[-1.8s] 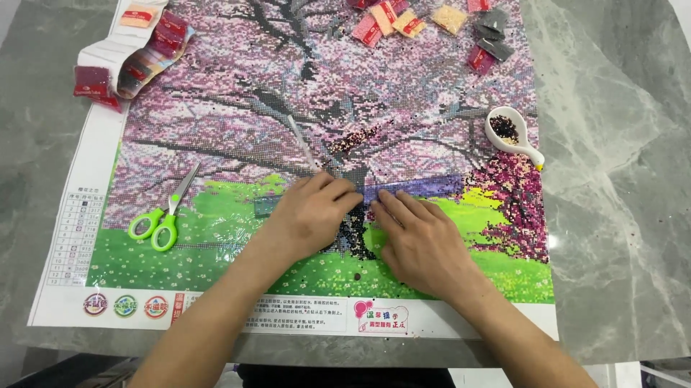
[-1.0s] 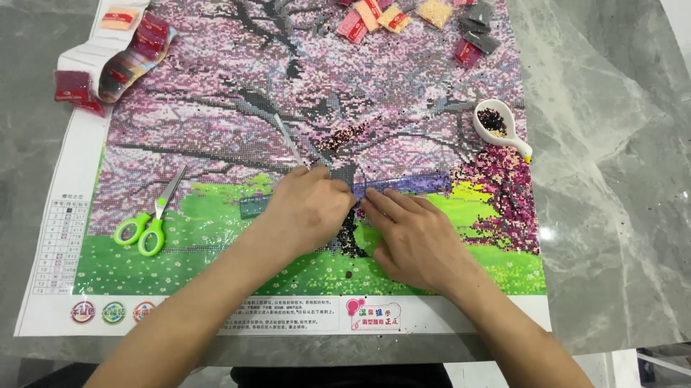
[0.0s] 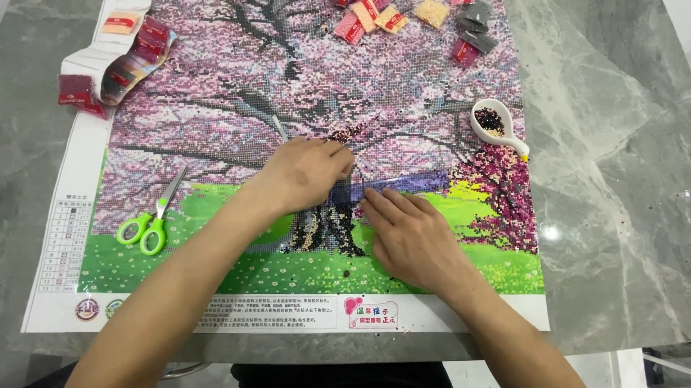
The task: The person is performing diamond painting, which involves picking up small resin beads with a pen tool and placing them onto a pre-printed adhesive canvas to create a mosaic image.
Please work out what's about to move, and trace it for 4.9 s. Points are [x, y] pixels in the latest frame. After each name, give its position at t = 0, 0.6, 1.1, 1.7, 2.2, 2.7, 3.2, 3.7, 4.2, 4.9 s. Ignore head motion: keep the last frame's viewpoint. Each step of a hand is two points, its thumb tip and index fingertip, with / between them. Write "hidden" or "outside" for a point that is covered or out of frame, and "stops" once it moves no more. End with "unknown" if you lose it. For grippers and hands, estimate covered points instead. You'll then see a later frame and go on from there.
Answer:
translucent white pen tool: [288, 142] [288, 142] [288, 142] [285, 145] [296, 152] [219, 147] [277, 202] [285, 216] [300, 201] [316, 195]
left hand: [348, 171]/[341, 172] [310, 182]/[313, 180] [214, 346]/[217, 343] [303, 173]/[313, 170] [294, 134]/[289, 93] [267, 147]/[262, 110] [331, 215]/[347, 208] [345, 239]/[353, 231] [343, 234]/[353, 230] [354, 230]/[357, 238]
right hand: [381, 234]/[360, 203] [369, 232]/[359, 201] [365, 229]/[356, 202] [361, 227]/[353, 202] [381, 181]/[367, 167] [363, 168]/[362, 156] [355, 228]/[365, 227] [354, 247]/[366, 244] [350, 248]/[358, 244] [343, 253]/[355, 245]

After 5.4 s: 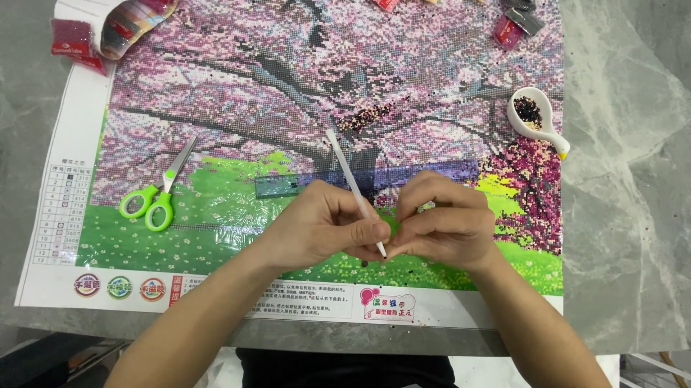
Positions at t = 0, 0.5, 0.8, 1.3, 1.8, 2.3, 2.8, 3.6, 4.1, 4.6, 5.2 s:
translucent white pen tool: [356, 193] [300, 140] [305, 141] [311, 143] [341, 159] [319, 141] [314, 140] [312, 141] [312, 142] [312, 143] [304, 151]
transparent blue-purple ruler: [366, 179] [366, 179] [371, 177] [375, 201] stops
left hand: [392, 232]/[392, 239] [348, 164]/[350, 169] [350, 163]/[348, 166] [353, 161]/[352, 164] [369, 167]/[363, 167] [357, 160]/[352, 161] [352, 156]/[352, 159] [349, 157]/[349, 160] [350, 159]/[348, 161] [350, 160]/[350, 161] [349, 163]/[353, 152]
right hand: [384, 255]/[397, 247] [370, 228]/[379, 198] [368, 224]/[375, 185] [368, 238]/[377, 202] [372, 227]/[377, 198] [360, 220]/[373, 179] [354, 226]/[364, 181] [354, 222]/[365, 181] [354, 218]/[366, 182] [356, 220]/[367, 182] [354, 267]/[359, 263]

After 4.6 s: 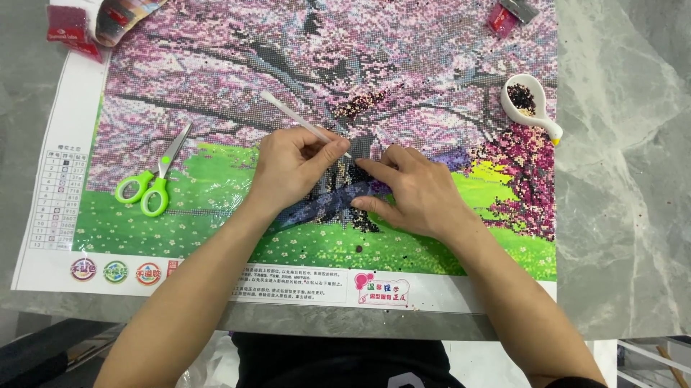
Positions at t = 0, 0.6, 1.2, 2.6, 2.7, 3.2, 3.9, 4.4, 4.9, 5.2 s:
translucent white pen tool: [307, 125] [298, 131] [310, 169] [313, 177] [311, 176] [311, 176] [299, 165] [289, 172] [312, 184] [318, 192]
left hand: [344, 141]/[344, 143] [342, 144]/[347, 133] [352, 181]/[363, 177] [359, 193]/[369, 187] [358, 192]/[368, 186] [357, 190]/[367, 186] [338, 180]/[350, 175] [316, 192]/[326, 185] [360, 193]/[369, 191] [367, 202]/[373, 203]
right hand: [350, 202]/[362, 165] [349, 249]/[354, 245] [384, 202]/[388, 187] [393, 198]/[399, 187] [393, 200]/[401, 190] [396, 196]/[407, 189] [392, 196]/[401, 185] [398, 195]/[399, 179] [398, 200]/[405, 182] [400, 197]/[409, 181]

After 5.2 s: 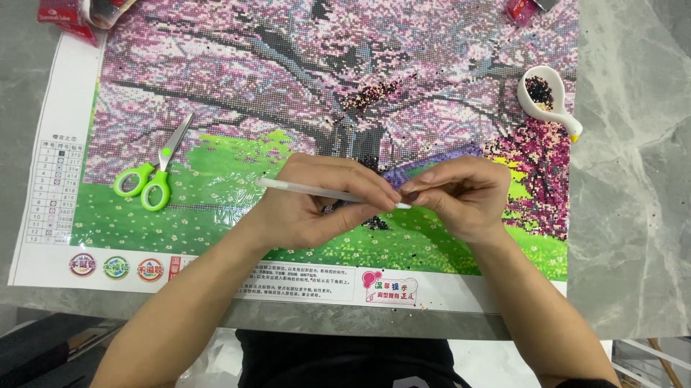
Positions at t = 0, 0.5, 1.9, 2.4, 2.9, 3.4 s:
translucent white pen tool: [334, 194] [308, 170] [281, 136] [284, 136] [286, 138] [298, 141]
left hand: [386, 206]/[392, 207] [360, 181]/[371, 177] [328, 144]/[336, 138] [330, 145]/[338, 137] [333, 145]/[340, 139] [343, 147]/[349, 142]
right hand: [415, 196]/[424, 181] [423, 172]/[412, 167] [338, 225]/[344, 169] [332, 222]/[338, 165] [331, 216]/[339, 160] [324, 214]/[339, 157]

